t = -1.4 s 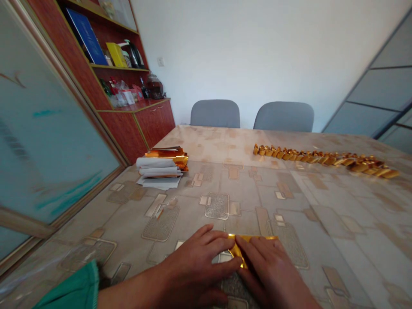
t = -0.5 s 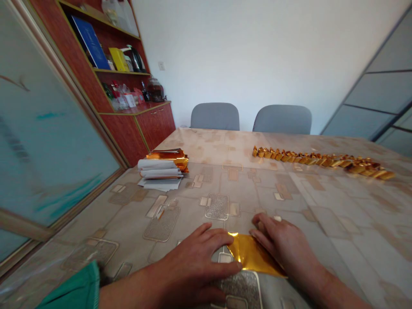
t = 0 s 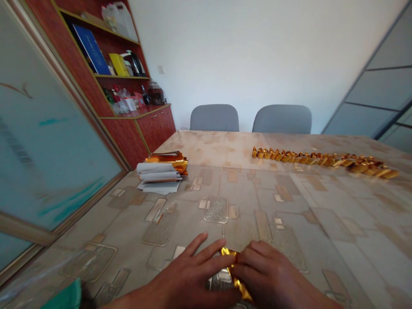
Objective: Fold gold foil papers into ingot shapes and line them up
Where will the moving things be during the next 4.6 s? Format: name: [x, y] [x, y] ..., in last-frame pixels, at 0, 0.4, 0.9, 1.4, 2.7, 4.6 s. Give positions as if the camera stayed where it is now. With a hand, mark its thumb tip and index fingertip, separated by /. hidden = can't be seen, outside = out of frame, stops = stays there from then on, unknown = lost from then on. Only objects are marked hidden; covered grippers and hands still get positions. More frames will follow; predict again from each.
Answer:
gold foil paper: [236, 275] [231, 261] [230, 260] [237, 279] [231, 265] [244, 265]
left hand: [225, 302]/[244, 281] [232, 293]/[235, 283] [232, 294]/[234, 287] [233, 297]/[234, 279] [213, 284]/[223, 271] [238, 277]/[242, 268]
right hand: [236, 289]/[235, 287] [233, 289]/[235, 283] [233, 279]/[234, 278] [234, 272]/[222, 262] [238, 258]/[241, 271] [247, 288]/[241, 289]

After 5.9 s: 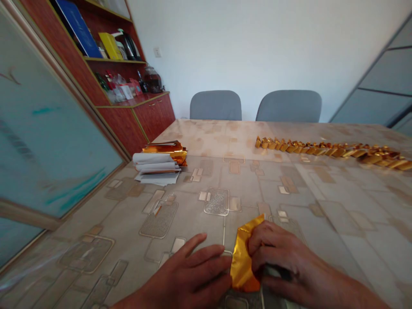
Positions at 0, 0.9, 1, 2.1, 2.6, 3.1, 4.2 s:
gold foil paper: [244, 256] [241, 246] [241, 243] [240, 248] [244, 244] [249, 245] [250, 273]
left hand: [223, 282]/[234, 281] [228, 290]/[240, 283] [230, 286]/[243, 280] [229, 291]/[241, 281] [241, 279]/[246, 274] [236, 284]/[247, 276] [251, 303]/[247, 301]
right hand: [257, 276]/[253, 280] [247, 256]/[249, 267] [244, 255]/[249, 266] [246, 250]/[245, 261] [243, 256]/[244, 250] [251, 256]/[248, 245] [263, 271]/[245, 264]

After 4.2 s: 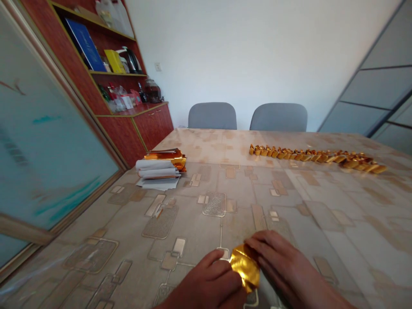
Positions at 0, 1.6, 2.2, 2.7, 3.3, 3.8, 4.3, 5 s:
gold foil paper: [245, 267] [242, 291] [248, 230] [241, 223] [241, 225] [240, 220] [244, 216] [238, 244]
left hand: [246, 292]/[243, 293] [228, 299]/[226, 306] [232, 233]/[239, 233] [227, 231]/[228, 239] [224, 228]/[227, 237] [227, 236]/[225, 226] [222, 221]/[225, 223] [230, 242]/[224, 250]
right hand: [257, 265]/[241, 259] [253, 258]/[254, 272] [252, 222]/[245, 219] [256, 222]/[254, 235] [262, 239]/[249, 249] [258, 235]/[246, 240] [248, 227]/[249, 232] [247, 246]/[241, 242]

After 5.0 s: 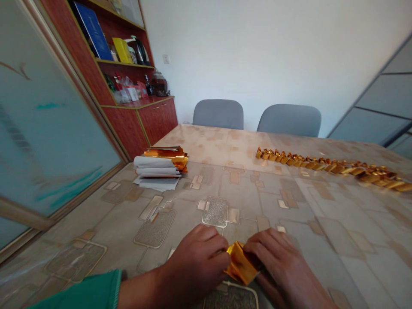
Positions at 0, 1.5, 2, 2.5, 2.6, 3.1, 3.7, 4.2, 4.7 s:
gold foil paper: [241, 263] [247, 262] [240, 249] [248, 269] [249, 272] [240, 270] [239, 264] [239, 264] [242, 266]
left hand: [232, 260]/[224, 269] [232, 262]/[234, 268] [238, 262]/[232, 258] [241, 269]/[234, 275] [243, 272]/[232, 279] [229, 299]/[238, 288] [227, 294]/[242, 284] [224, 294]/[240, 285] [226, 286]/[237, 279]
right hand: [250, 265]/[244, 261] [254, 238]/[245, 244] [256, 245]/[258, 256] [257, 282]/[256, 297] [257, 279]/[256, 295] [251, 279]/[247, 287] [246, 258]/[249, 264] [244, 255]/[250, 262] [247, 253]/[250, 260]

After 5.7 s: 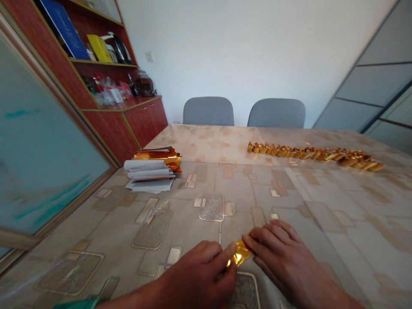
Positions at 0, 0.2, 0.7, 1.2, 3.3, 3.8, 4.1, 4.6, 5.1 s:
gold foil paper: [240, 253] [244, 249] [242, 247] [241, 250] hidden [236, 234] [240, 235] [235, 214] [232, 227]
left hand: [228, 297]/[235, 270] [223, 303]/[236, 270] [220, 305]/[242, 272] [222, 308]/[241, 271] unknown
right hand: [252, 255]/[242, 244] [261, 249]/[251, 234] [254, 298]/[240, 262] [264, 282]/[247, 253] unknown

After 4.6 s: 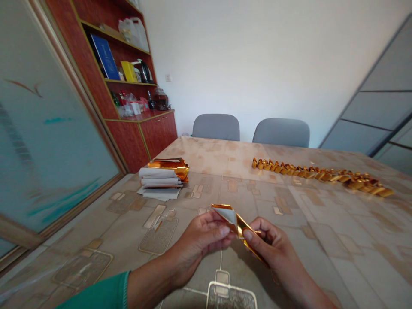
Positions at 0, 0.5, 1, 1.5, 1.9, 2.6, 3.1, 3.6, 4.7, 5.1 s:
gold foil paper: [237, 226] [234, 239] [244, 254] [249, 272] [245, 260] [228, 237] [228, 234] [227, 227] stops
left hand: [232, 226]/[231, 220] [237, 232]/[231, 235] [250, 251]/[236, 249] [246, 273]/[236, 269] [246, 259]/[246, 254] [230, 226]/[225, 214] [230, 231]/[224, 208] [230, 229]/[214, 197] [236, 232]/[232, 225] [236, 229]/[228, 227]
right hand: [243, 230]/[249, 244] [236, 238]/[235, 243] [239, 231]/[244, 245] [237, 232]/[243, 248] [249, 222]/[237, 226] [238, 253]/[226, 249] [235, 256]/[227, 252] [236, 248]/[228, 248] [237, 237]/[237, 247] [234, 239]/[238, 246]

